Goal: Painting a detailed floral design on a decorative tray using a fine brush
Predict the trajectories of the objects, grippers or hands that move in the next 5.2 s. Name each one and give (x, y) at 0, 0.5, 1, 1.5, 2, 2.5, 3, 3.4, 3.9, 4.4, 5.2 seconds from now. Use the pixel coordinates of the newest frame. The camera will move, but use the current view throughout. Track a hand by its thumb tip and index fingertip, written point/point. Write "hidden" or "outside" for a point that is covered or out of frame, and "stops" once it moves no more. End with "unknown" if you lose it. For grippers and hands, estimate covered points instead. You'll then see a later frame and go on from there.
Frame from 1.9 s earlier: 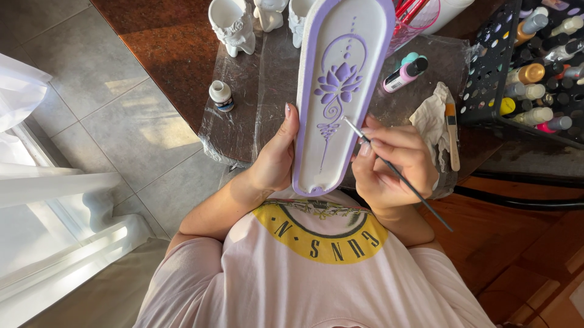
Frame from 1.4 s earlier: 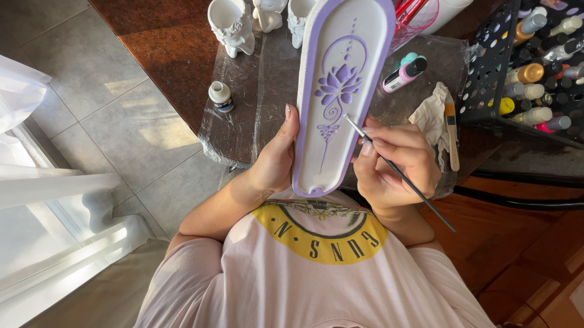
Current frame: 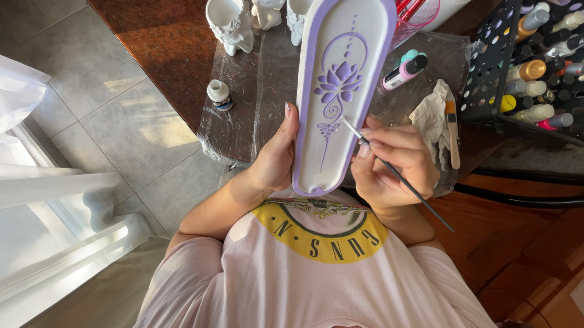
white and purple lotus tray: (339, 90) (339, 90) (339, 90) (340, 92) (341, 93) (342, 93) (340, 93) (340, 93) (339, 93) (311, 89) (288, 108)
fine black-handled paintbrush: (398, 175) (394, 178) (396, 177) (394, 177) (395, 175) (397, 178) (388, 180) (388, 179) (385, 181) (418, 169) (374, 161)
left hand: (293, 98)/(345, 115) (291, 108)/(339, 101) (293, 100)/(348, 118) (292, 110)/(337, 103) (293, 110)/(340, 105) (293, 111)/(339, 106) (293, 111)/(342, 106) (291, 112)/(337, 103) (293, 100)/(347, 112) (281, 116)/(336, 89) (257, 138)/(298, 86)
right hand: (361, 142)/(371, 147) (359, 145)/(367, 150) (364, 146)/(373, 148) (361, 145)/(369, 148) (362, 142)/(370, 147) (364, 145)/(373, 148) (355, 147)/(364, 152) (357, 146)/(365, 150) (352, 149)/(361, 151) (390, 149)/(398, 146) (345, 148)/(354, 148)

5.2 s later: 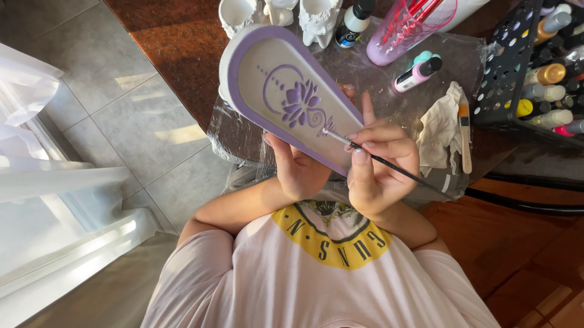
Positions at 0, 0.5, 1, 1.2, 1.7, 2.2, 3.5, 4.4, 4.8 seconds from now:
white and purple lotus tray: (300, 107) (299, 108) (302, 111) (302, 111) (302, 112) (304, 110) (304, 114) (292, 92) (258, 90)
fine black-handled paintbrush: (388, 164) (384, 169) (386, 169) (387, 168) (387, 171) (389, 168) (386, 173) (461, 135) (355, 110)
left hand: (268, 137)/(311, 84) (268, 137)/(311, 81) (268, 141)/(315, 82) (268, 142)/(313, 83) (266, 143)/(317, 85) (267, 142)/(320, 84) (266, 150)/(338, 93) (244, 93)/(323, 84) (213, 95)/(282, 76)
right hand: (359, 150)/(368, 150) (352, 150)/(363, 150) (350, 147)/(362, 152) (352, 147)/(364, 152) (351, 148)/(363, 154) (355, 148)/(365, 152) (359, 155)/(367, 158) (453, 128)/(447, 122) (339, 111)/(342, 111)

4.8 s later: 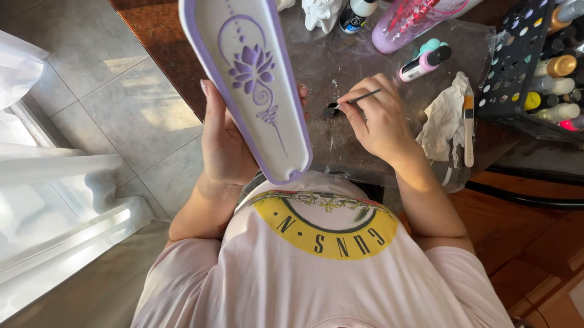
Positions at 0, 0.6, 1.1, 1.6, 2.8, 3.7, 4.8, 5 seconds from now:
white and purple lotus tray: (255, 78) (267, 79) (301, 85) (330, 92) stops
fine black-handled paintbrush: (357, 99) (347, 101) (434, 93) (375, 195) (376, 192) (371, 187) (371, 202) (373, 203)
left hand: (207, 84)/(280, 63) (221, 84)/(290, 65) (249, 78)/(331, 78) (285, 92)/(350, 96) (290, 98)/(352, 98) (289, 99)/(354, 103) (286, 99)/(348, 95) (287, 99)/(350, 95)
right hand: (340, 101)/(343, 101) (331, 102)/(334, 104) (405, 89)/(403, 83) (342, 166)/(344, 157) (339, 157)/(341, 152) (341, 156)/(341, 153) (331, 166)/(332, 159) (330, 167)/(332, 161)

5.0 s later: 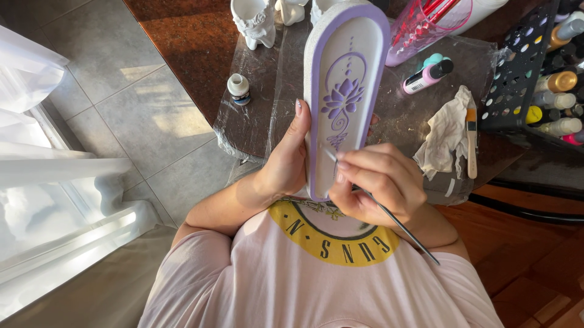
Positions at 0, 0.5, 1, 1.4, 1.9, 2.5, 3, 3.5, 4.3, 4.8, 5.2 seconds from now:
white and purple lotus tray: (343, 102) (344, 102) (342, 101) (342, 101) (340, 98) (336, 98) (272, 80) (285, 84) (316, 72) (326, 76) (327, 77)
fine black-handled paintbrush: (381, 206) (378, 201) (382, 207) (379, 212) (375, 213) (385, 211) (384, 117) (364, 119) (452, 162) (366, 196) (371, 198)
left hand: (300, 105)/(360, 104) (302, 105)/(361, 110) (299, 104)/(357, 105) (299, 103)/(357, 105) (297, 101)/(356, 98) (292, 99)/(353, 93) (228, 86)/(298, 70) (240, 88)/(308, 69) (267, 71)/(341, 66) (280, 79)/(342, 68) (283, 80)/(344, 69)
right hand: (340, 170)/(343, 164) (345, 169)/(347, 164) (343, 173)/(345, 169) (339, 178)/(342, 173) (341, 184)/(343, 176) (350, 180)/(351, 176) (363, 116)/(368, 117) (349, 119)/(351, 120) (448, 160)/(449, 151) (343, 177)/(343, 167) (345, 176)/(342, 166)

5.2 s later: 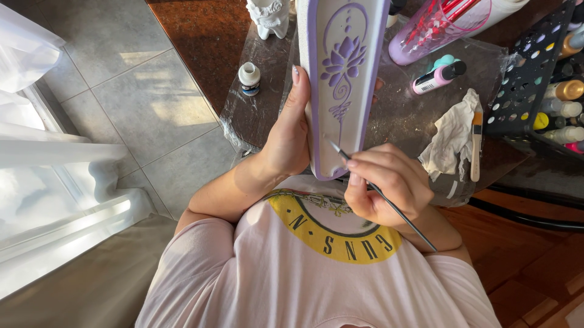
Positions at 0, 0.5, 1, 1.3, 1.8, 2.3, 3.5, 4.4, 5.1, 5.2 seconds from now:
white and purple lotus tray: (342, 70) (343, 71) (346, 72) (345, 71) (344, 71) (326, 65) (306, 70) (341, 82) stops
fine black-handled paintbrush: (381, 195) (385, 201) (389, 196) (390, 202) (395, 191) (490, 178) (405, 108) (418, 174) (410, 174) (410, 173)
left hand: (297, 72)/(358, 63) (298, 74)/(359, 64) (301, 73)/(362, 66) (301, 73)/(362, 66) (298, 74)/(360, 64) (280, 54)/(357, 57) (263, 53)/(342, 69) (291, 79)/(361, 75) stops
right hand: (356, 172)/(354, 162) (357, 179)/(354, 168) (359, 171)/(356, 161) (361, 178)/(356, 169) (374, 168)/(368, 159) (479, 161)/(477, 158) (382, 110)/(382, 115) (382, 156)/(396, 155) (375, 157)/(385, 154) (375, 155)/(385, 153)

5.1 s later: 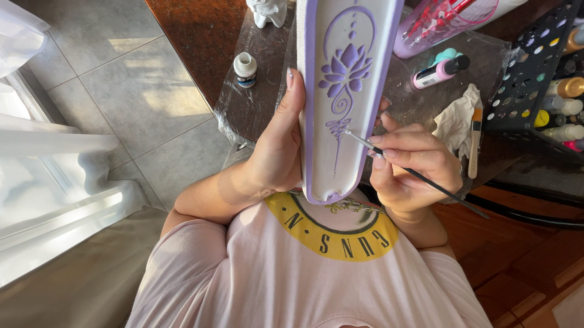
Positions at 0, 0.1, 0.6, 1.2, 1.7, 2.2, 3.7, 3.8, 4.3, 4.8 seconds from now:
white and purple lotus tray: (345, 79) (345, 78) (347, 80) (346, 80) (348, 79) (332, 86) (329, 96) stops
fine black-handled paintbrush: (416, 174) (416, 174) (418, 174) (415, 179) (416, 182) (421, 190) (405, 196) (404, 200) (406, 196) (408, 194)
left hand: (293, 78)/(367, 76) (292, 76)/(368, 74) (295, 78)/(368, 75) (294, 79)/(363, 70) (297, 77)/(367, 69) (282, 105)/(362, 78) (273, 128)/(364, 92) stops
right hand: (380, 156)/(390, 153) (380, 155)/(391, 151) (380, 156)/(391, 152) (378, 158)/(389, 155) (382, 160)/(390, 156) (394, 165)/(408, 164) (379, 174)/(391, 171) (377, 173)/(389, 174) (378, 173)/(390, 171) (382, 171)/(393, 170)

